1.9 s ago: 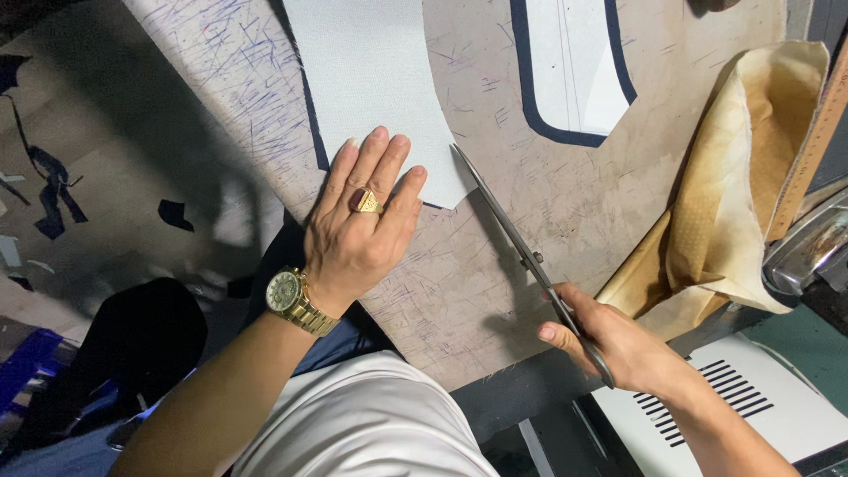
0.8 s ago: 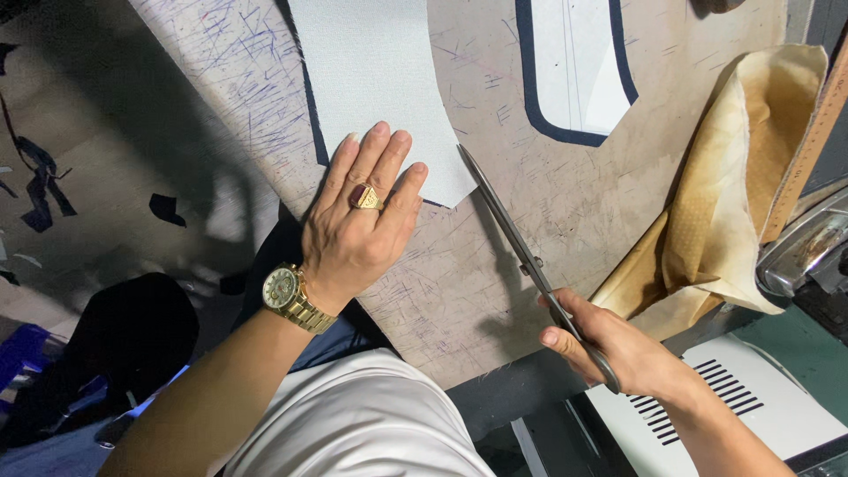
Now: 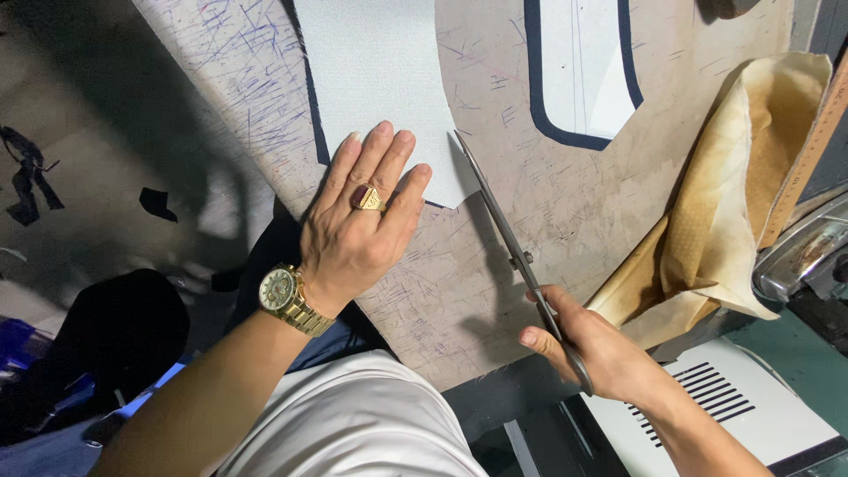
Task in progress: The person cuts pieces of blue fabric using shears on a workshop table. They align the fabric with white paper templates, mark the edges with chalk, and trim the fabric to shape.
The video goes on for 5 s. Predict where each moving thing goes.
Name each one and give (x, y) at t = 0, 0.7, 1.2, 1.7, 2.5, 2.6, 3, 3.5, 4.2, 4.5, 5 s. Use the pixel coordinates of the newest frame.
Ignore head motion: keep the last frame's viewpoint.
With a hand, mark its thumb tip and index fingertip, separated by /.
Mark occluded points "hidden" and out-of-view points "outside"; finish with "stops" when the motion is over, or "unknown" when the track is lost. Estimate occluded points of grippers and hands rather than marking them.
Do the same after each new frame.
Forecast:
large metal tailor's shears: (521, 260) (522, 267) (519, 268) (506, 253) (502, 258) (499, 250) (491, 244) (497, 239) (594, 281) (574, 277) (575, 176)
navy fabric piece with plain white backing: (378, 80) (380, 85) (379, 80) (379, 82) (379, 79) (378, 79) (380, 80) (379, 67) (387, 60) stops
left hand: (419, 188)/(426, 168) (419, 187)/(428, 168) (420, 187)/(428, 167) (419, 185)/(429, 165) (417, 186)/(430, 164) (418, 188)/(430, 164) (422, 185)/(431, 161) (426, 190)/(433, 156) (407, 179)/(423, 136) (403, 177)/(418, 133) (400, 173)/(416, 128)
right hand: (524, 335)/(525, 305) (526, 338)/(522, 316) (527, 345)/(518, 321) (501, 327)/(505, 309) (502, 334)/(496, 311) (496, 328)/(494, 306) (481, 320)/(488, 308) (484, 315)/(491, 309) (540, 316)/(546, 310) (525, 308)/(543, 293) (484, 219)/(516, 207)

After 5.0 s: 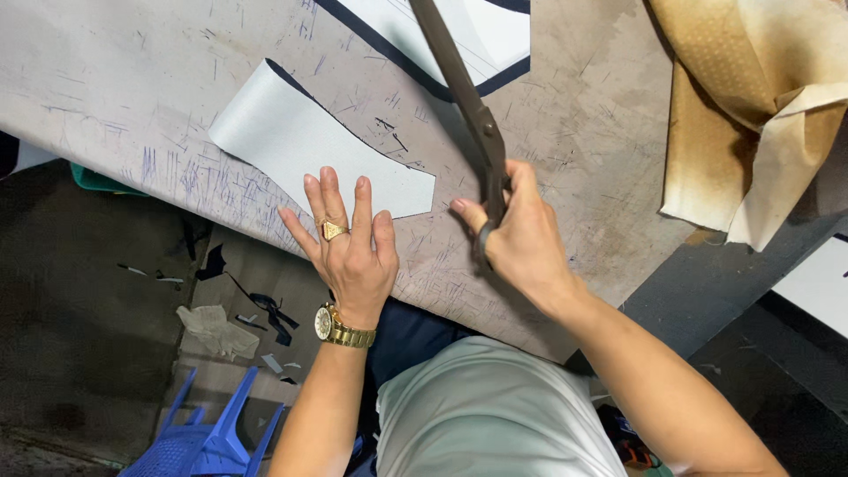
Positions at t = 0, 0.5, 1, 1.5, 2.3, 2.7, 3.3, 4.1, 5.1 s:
large metal tailor's shears: (485, 130) (457, 113) (459, 108) (463, 110) (624, 181) (639, 198) stops
navy fabric piece with plain white backing: (315, 151) (313, 148) (322, 155) (309, 149) (300, 155) (331, 167) (315, 153) (324, 154) (318, 158)
left hand: (383, 210)/(365, 177) (349, 194)/(339, 167) (312, 140)/(308, 125) (372, 200)/(374, 190) (358, 198)/(357, 190) (325, 171)/(331, 159) (229, 102)/(235, 91) (264, 115)/(273, 95) outside
right hand: (456, 204)/(489, 174) (431, 191)/(476, 162) (430, 191)/(476, 161) (435, 191)/(476, 161) (592, 249)/(616, 233) (603, 278)/(639, 250) (425, 207)/(454, 204) (413, 193)/(447, 200) (373, 202)/(404, 194)

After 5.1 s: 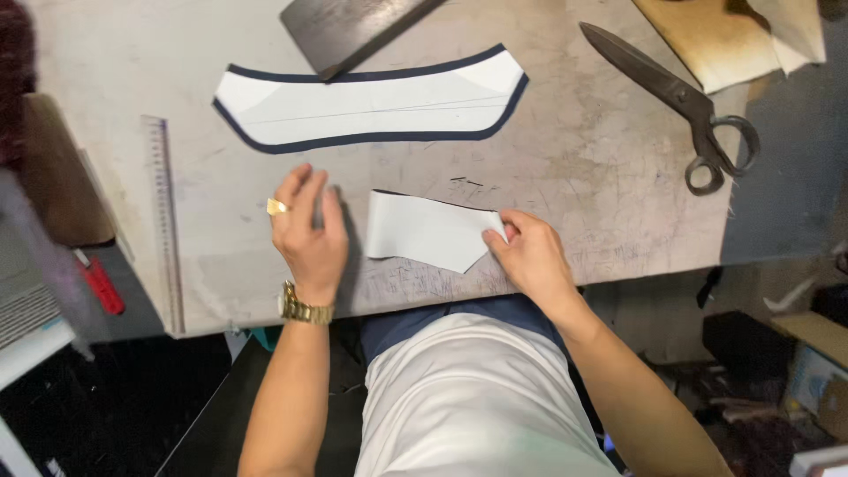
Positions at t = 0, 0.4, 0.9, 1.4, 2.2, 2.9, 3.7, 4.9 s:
navy fabric piece with plain white backing: (435, 232) (594, 322) (709, 361) (754, 448) (354, 313) (405, 232) (401, 222) (409, 223)
navy-edged collar piece with lined white template: (371, 107) (371, 107) (371, 107) (371, 107) (371, 107) (371, 107) (372, 135) (410, 217)
red-handled brush: (11, 80) (11, 80) (50, 146) (503, 355) outside stops
left hand: (323, 192)/(321, 179) outside (44, 255)/(7, 243) (418, 367)/(439, 346) (330, 281)/(329, 254) (272, 212)/(254, 196) (277, 138)/(262, 113) (300, 208)/(282, 216)
right hand: (485, 237)/(501, 218) (606, 319)/(623, 287) (757, 385)/(780, 381) outside (433, 238)/(434, 275) (549, 177)/(554, 167) (478, 114)/(490, 67) (528, 188)/(558, 174)

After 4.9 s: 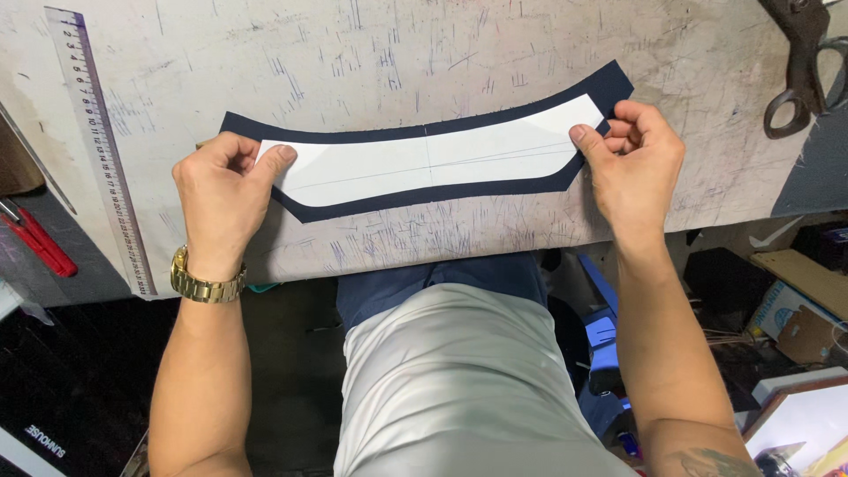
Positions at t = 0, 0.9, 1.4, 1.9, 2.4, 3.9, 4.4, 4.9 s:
left hand: (287, 149)/(265, 160) (285, 149)/(259, 172) (261, 158)/(256, 169) (262, 154)/(256, 167) (261, 154)/(252, 163) outside outside outside
right hand: (574, 126)/(613, 109) (575, 127)/(610, 110) (585, 120)/(615, 105) stops

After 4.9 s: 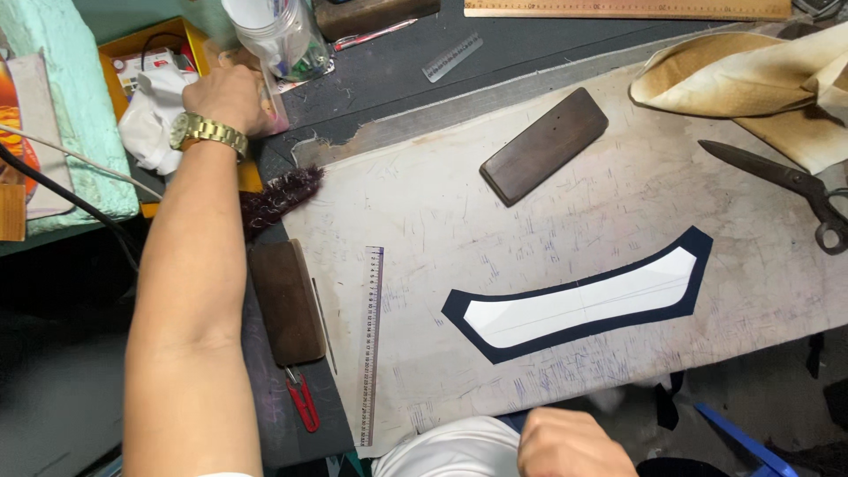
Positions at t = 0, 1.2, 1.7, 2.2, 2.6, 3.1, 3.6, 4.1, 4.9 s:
pink tailor's chalk: hidden (471, 294) (484, 289) (486, 290) (488, 289) (474, 307) (645, 245) (751, 243) (693, 229)
left hand: (282, 130)/(249, 111) (463, 311)/(463, 293) (471, 306)/(476, 292) (473, 306)/(477, 292) (475, 304)/(479, 290) (461, 320)/(462, 308) (615, 250)/(625, 236) (704, 237)/(721, 239) (662, 223)/(677, 224)
right hand: (505, 467)/(523, 462) (482, 299)/(479, 307) (483, 299)/(480, 307) (483, 299)/(481, 307) (483, 299)/(481, 307) (485, 301)/(482, 307) (654, 289)/(669, 281) (651, 282)/(683, 263) (640, 290)/(672, 275)

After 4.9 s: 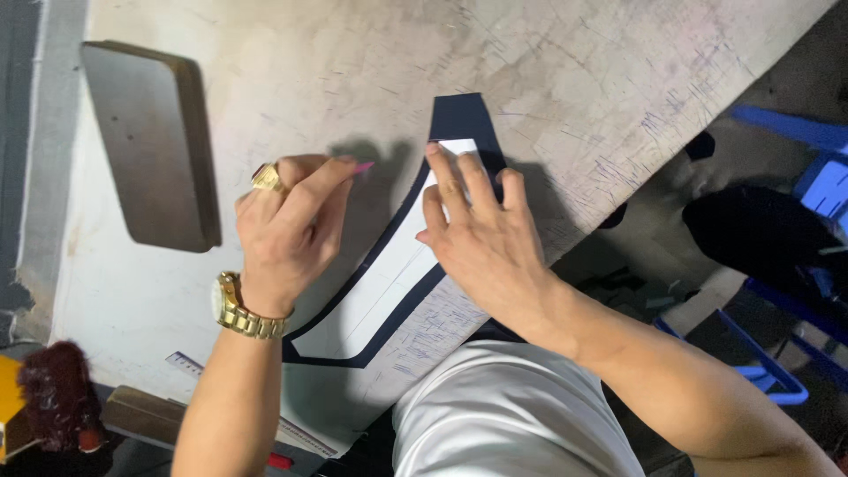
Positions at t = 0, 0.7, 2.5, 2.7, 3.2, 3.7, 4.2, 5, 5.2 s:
pink tailor's chalk: (362, 168) outside hidden hidden hidden hidden hidden hidden hidden
left hand: (334, 173)/(350, 165) outside unknown
right hand: (419, 231)/(440, 189) (438, 279)/(458, 220) (488, 167)/(483, 135) (508, 165)/(495, 136) (484, 241)/(471, 232) (569, 119)/(548, 111) (568, 117)/(551, 108) (455, 280)/(444, 273) (476, 279)/(468, 273)

